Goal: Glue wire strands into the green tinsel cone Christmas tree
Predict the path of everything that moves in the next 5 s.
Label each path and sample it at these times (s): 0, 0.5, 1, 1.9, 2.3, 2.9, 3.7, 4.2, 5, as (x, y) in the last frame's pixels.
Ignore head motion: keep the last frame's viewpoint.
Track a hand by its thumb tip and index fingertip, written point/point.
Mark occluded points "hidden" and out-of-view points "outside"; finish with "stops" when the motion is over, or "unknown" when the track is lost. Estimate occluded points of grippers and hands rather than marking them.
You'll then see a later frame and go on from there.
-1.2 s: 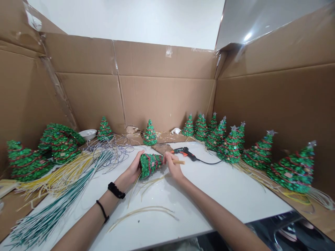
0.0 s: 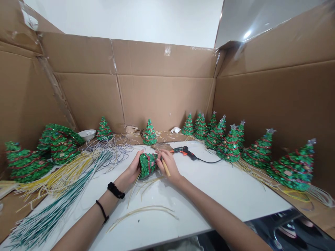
wooden-handled craft tool: (165, 167) (164, 167) (163, 165) (174, 157) (172, 159) stops
left hand: (145, 151)/(149, 157) (144, 150)/(151, 156) (150, 155)/(153, 160) (153, 160)/(148, 169) (146, 152)/(150, 153) (152, 158)/(151, 161) (152, 159)/(151, 163) stops
right hand: (158, 159)/(156, 162) (158, 161)/(157, 161) (157, 160)/(158, 159) (169, 149)/(168, 151) (165, 151)/(162, 156) (166, 154)/(165, 157) stops

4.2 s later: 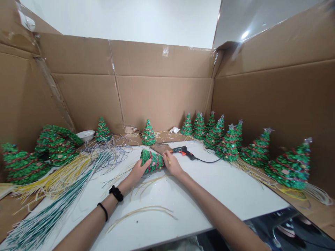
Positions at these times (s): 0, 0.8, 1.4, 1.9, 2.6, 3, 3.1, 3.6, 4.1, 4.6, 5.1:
wooden-handled craft tool: (169, 158) (169, 159) (168, 158) (169, 159) (176, 162) (181, 158) (182, 156) (179, 157) (184, 153) (181, 155) (174, 171)
right hand: (163, 154)/(163, 158) (164, 155)/(163, 158) (164, 155)/(164, 158) (164, 155)/(165, 158) (167, 151)/(164, 157) (170, 150)/(167, 158) (171, 149)/(168, 159) (169, 149)/(165, 160) (174, 147)/(170, 160) (170, 148)/(167, 160) (161, 159)/(164, 170)

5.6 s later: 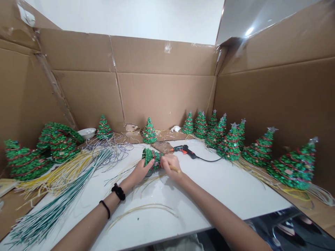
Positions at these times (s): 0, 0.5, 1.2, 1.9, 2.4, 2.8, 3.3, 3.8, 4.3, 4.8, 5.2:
wooden-handled craft tool: (175, 169) (177, 154) (174, 155) (176, 154) (177, 153) (177, 153) (176, 153) (175, 153) stops
right hand: (162, 159)/(164, 169) (172, 147)/(170, 152) (168, 152)/(168, 154) (164, 149)/(165, 153) (170, 146)/(170, 150) (171, 146)/(170, 150) (171, 146)/(171, 153) (170, 147)/(170, 153) (168, 151)/(167, 154) stops

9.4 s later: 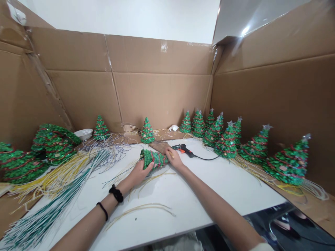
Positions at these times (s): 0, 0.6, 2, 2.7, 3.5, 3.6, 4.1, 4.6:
right hand: (166, 150)/(166, 155) (166, 150)/(166, 155) (166, 150)/(166, 155) (166, 151)/(166, 155) (167, 149)/(167, 153) (171, 145)/(169, 150) (166, 146)/(162, 156) (165, 147)/(161, 155)

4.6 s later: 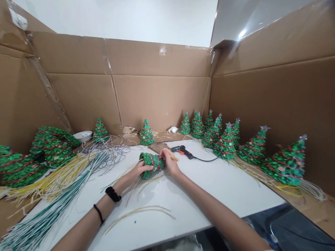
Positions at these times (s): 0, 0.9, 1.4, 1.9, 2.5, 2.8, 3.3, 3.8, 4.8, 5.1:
green tinsel cone Christmas tree: (152, 164) (154, 158) stops
wooden-handled craft tool: (174, 158) (149, 187) (148, 184) (169, 155) (169, 155) (171, 153) (174, 150) stops
pale yellow wire strand: (148, 183) (148, 183) (148, 183) (148, 183) (158, 174) (152, 165) (147, 165) (152, 170) (148, 170) (148, 169)
left hand: (154, 167)/(157, 163) (150, 159)/(149, 160) (137, 154)/(139, 159) (160, 176)/(160, 177) (157, 170)/(157, 173) (152, 163)/(153, 164) (150, 160)/(151, 162) (154, 165)/(155, 165) (151, 161)/(154, 162) (151, 162)/(154, 161)
right hand: (164, 148)/(161, 157) (144, 180)/(140, 179) (143, 178)/(144, 180) (165, 151)/(166, 157) (165, 150)/(164, 157) (167, 148)/(165, 153) (168, 144)/(169, 152) (167, 145)/(170, 153) (166, 145)/(165, 151) (166, 146)/(164, 151)

